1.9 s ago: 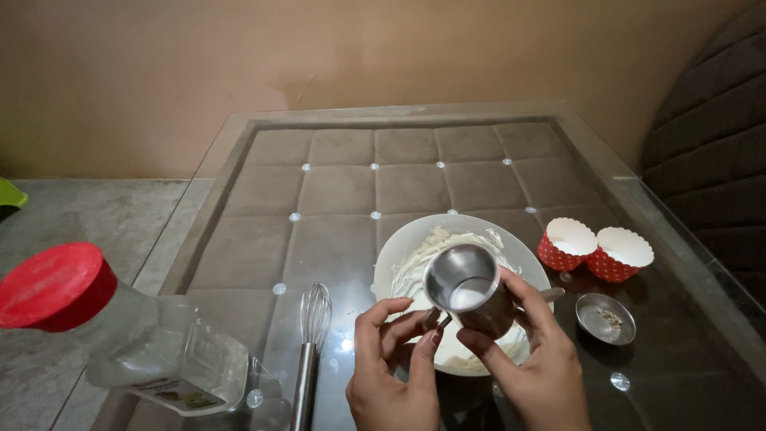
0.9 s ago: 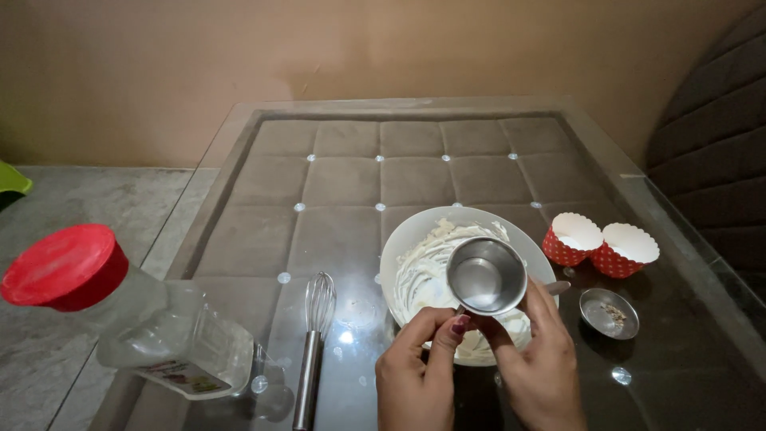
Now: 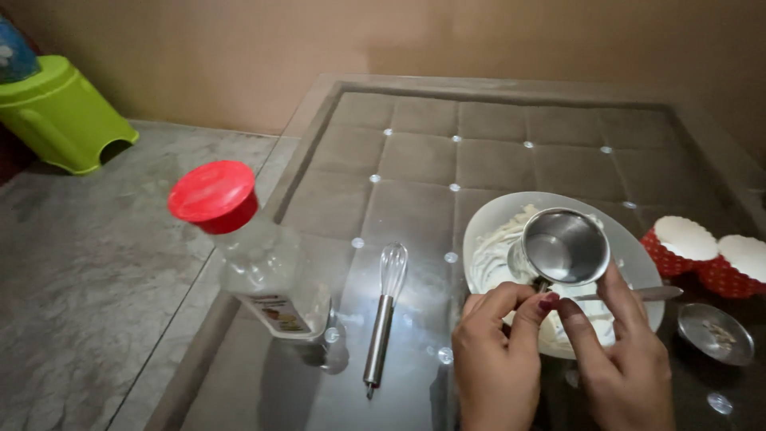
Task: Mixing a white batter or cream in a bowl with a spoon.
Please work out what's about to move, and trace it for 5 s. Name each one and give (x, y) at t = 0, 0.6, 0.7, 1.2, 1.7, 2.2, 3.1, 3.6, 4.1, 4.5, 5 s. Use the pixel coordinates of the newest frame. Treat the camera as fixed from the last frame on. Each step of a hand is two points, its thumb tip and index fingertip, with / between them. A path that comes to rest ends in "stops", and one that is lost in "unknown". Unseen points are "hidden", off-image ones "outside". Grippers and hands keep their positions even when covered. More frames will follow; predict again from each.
small steel cup with handle: (560, 249) (461, 237) (453, 237) (426, 238) (414, 260) (419, 269) stops
left hand: (546, 295)/(538, 301) (486, 283)/(482, 296) (479, 281)/(475, 297) (451, 278)/(453, 294) (437, 292)/(443, 307) (432, 299)/(442, 310) (437, 301)/(434, 306) (448, 276)/(422, 264) (481, 289)/(437, 262) (476, 295)/(454, 294) (492, 300)/(452, 265)
right hand: (569, 306)/(603, 254) (497, 315)/(509, 250) (492, 315)/(500, 251) (465, 310)/(464, 253) (453, 316)/(449, 271) (453, 322)/(447, 282) (461, 324)/(455, 291) (476, 312)/(462, 269) (499, 323)/(506, 269) (499, 320)/(516, 280) (522, 321)/(566, 264)

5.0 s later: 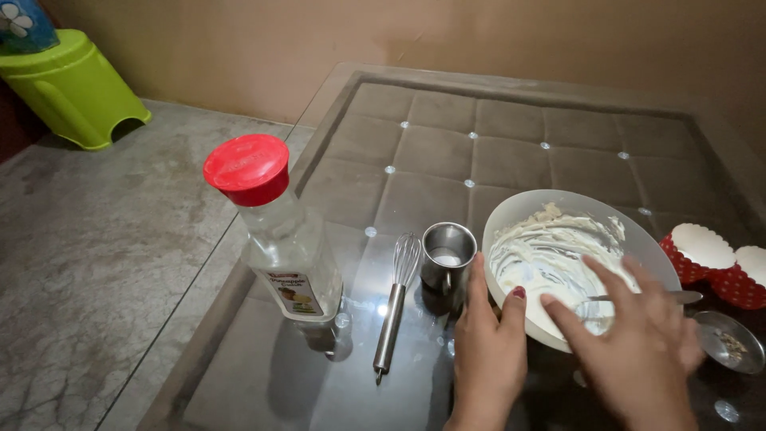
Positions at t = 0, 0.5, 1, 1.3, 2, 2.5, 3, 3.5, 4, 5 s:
translucent plastic mixing bowl: (580, 272) (595, 287) (586, 284) (592, 291) (598, 298) (603, 300) (598, 295) stops
metal spoon: (607, 298) (607, 298) (606, 294) (609, 314) (605, 324) (599, 317) (622, 298) (624, 345) (584, 322) (637, 316)
left hand: (517, 291)/(476, 256) (521, 311)/(480, 257) (547, 320)/(483, 281) (538, 324)/(476, 276) (530, 303)/(482, 257) (527, 310)/(489, 257) (522, 315)/(488, 258) stops
right hand: (543, 315)/(590, 261) (636, 296)/(733, 283) (647, 294)/(654, 283) (639, 300)/(626, 319) (646, 310)/(627, 323) (613, 324)/(612, 322) (634, 328)/(625, 323) (612, 344)/(616, 341) (616, 326)/(614, 320) (628, 338)/(631, 330)

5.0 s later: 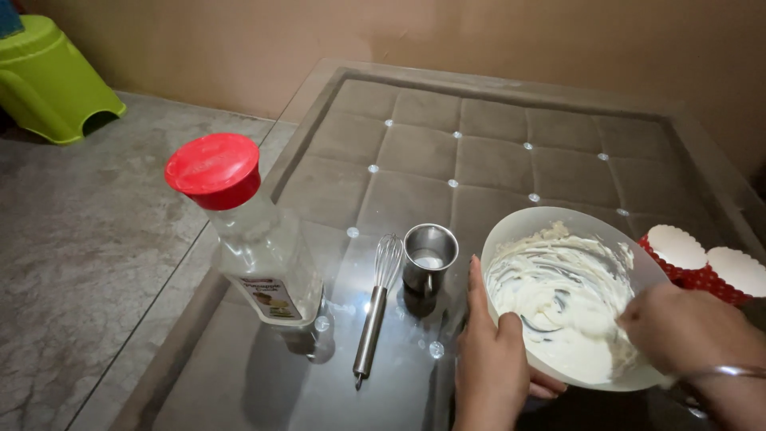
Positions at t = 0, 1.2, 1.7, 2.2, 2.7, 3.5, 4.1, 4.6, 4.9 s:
translucent plastic mixing bowl: (579, 298) (575, 295) (566, 287) (581, 295) (595, 301) (597, 306) stops
metal spoon: (615, 321) (583, 289) (577, 321) (568, 312) (630, 336) (623, 331) (612, 358) (596, 357) (589, 305)
left hand: (507, 321)/(471, 261) (509, 296)/(461, 272) (518, 317)/(508, 299) (517, 327)/(472, 263) (516, 336)/(496, 253) (509, 339)/(487, 258) (499, 339)/(482, 260) stops
right hand: (607, 339)/(609, 331) (590, 304)/(592, 298) (599, 309)/(606, 317) (602, 292)/(590, 313) (657, 345)/(648, 341) (631, 344)/(637, 338) (627, 366)/(632, 361) (611, 366)/(618, 354) (598, 328)/(600, 321)

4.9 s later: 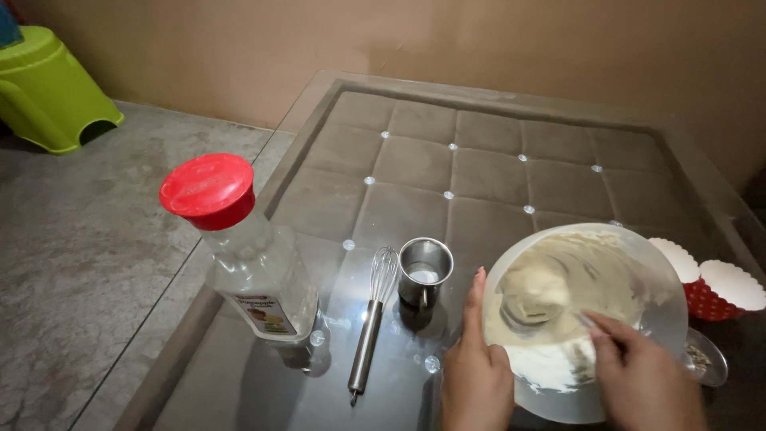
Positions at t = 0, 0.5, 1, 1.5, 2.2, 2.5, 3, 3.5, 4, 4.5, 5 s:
translucent plastic mixing bowl: (584, 322) (586, 326) (564, 313) (576, 319) (577, 320) (566, 310) (559, 306) (562, 307) (573, 315) (558, 304) (561, 305)
metal spoon: (579, 317) (575, 306) (572, 313) (604, 294) (546, 375) (561, 321) (586, 297) (614, 320) (537, 327) (573, 305) (600, 287)
left hand: (487, 349)/(473, 269) (491, 355)/(477, 269) (485, 348)/(461, 264) (485, 352)/(473, 264) (494, 356)/(481, 268) (492, 354)/(466, 270) (482, 346)/(457, 267) (486, 347)/(457, 267) (497, 356)/(471, 267) (489, 343)/(454, 268) (487, 342)/(456, 268)
right hand: (589, 340)/(591, 333) (586, 330)/(579, 312) (583, 353)/(565, 326) (621, 342)/(609, 321) (562, 388)/(549, 371) (569, 343)/(558, 321) (620, 330)/(602, 307) (638, 358)/(619, 329) (559, 353)/(547, 332) (622, 342)/(593, 314) (633, 334)/(608, 306)

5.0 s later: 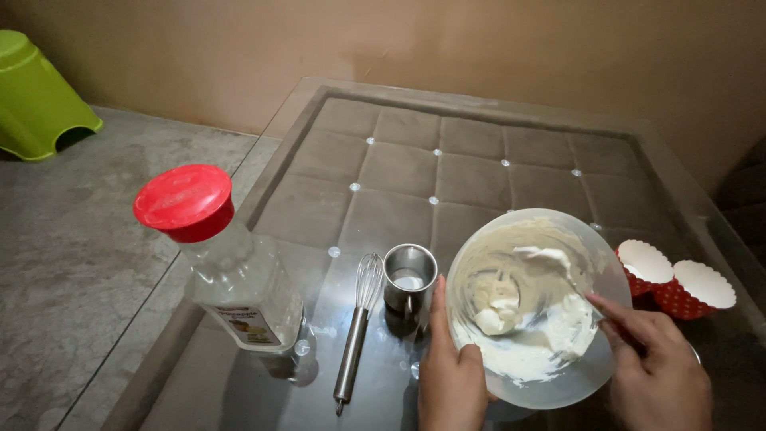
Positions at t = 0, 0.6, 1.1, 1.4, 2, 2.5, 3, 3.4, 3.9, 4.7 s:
translucent plastic mixing bowl: (539, 308) (549, 322) (553, 324) (549, 314) (544, 311) (553, 322) (559, 329) (559, 328) (562, 329) (568, 331)
metal spoon: (577, 289) (559, 317) (582, 298) (586, 338) (557, 304) (532, 347) (548, 348) (544, 376) (539, 363) (589, 351)
left hand: (467, 347)/(436, 273) (461, 356)/(447, 270) (461, 359)/(449, 271) (471, 357)/(452, 263) (477, 357)/(453, 266) (485, 356)/(466, 272) (497, 366)/(477, 277) (496, 365)/(479, 278) (499, 364)/(484, 278) (495, 363)/(494, 276)
right hand: (609, 334)/(585, 307) (605, 360)/(567, 321) (630, 360)/(588, 318) (620, 377)/(595, 342) (574, 339)/(568, 314) (552, 361)/(548, 356) (563, 355)/(555, 346) (578, 384)/(560, 370) (562, 366)/(564, 366) (603, 360)/(597, 346)

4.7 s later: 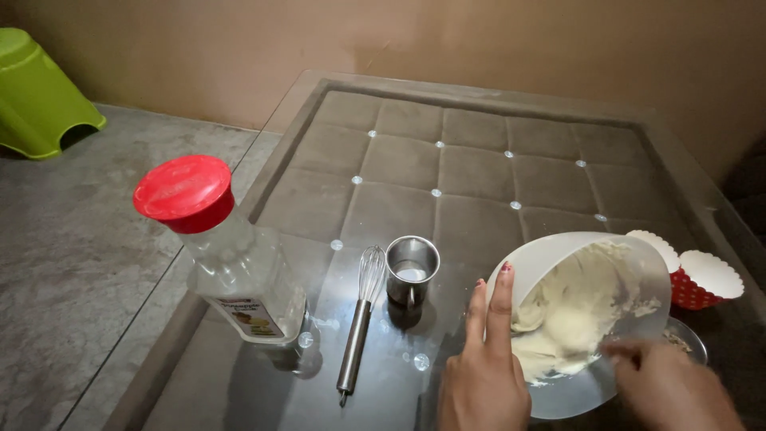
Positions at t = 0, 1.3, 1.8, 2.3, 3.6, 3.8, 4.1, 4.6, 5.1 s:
metal spoon: (597, 344) (555, 321) (550, 324) (558, 329) (574, 306) (529, 345) (538, 327) (561, 328) (590, 304)
left hand: (502, 354)/(500, 267) (490, 349)/(489, 266) (490, 351)/(488, 267) (477, 339)/(483, 261) (477, 345)/(482, 262) (475, 341)/(479, 260) (478, 341)/(479, 257) (479, 340)/(489, 259) (481, 346)/(486, 260)
right hand: (611, 352)/(605, 338) (575, 347)/(563, 328) (569, 347)/(558, 329) (590, 348)/(574, 328) (562, 334)/(555, 308) (554, 354)/(540, 330) (553, 334)/(545, 315) (591, 329)/(585, 323) (602, 330)/(592, 322)

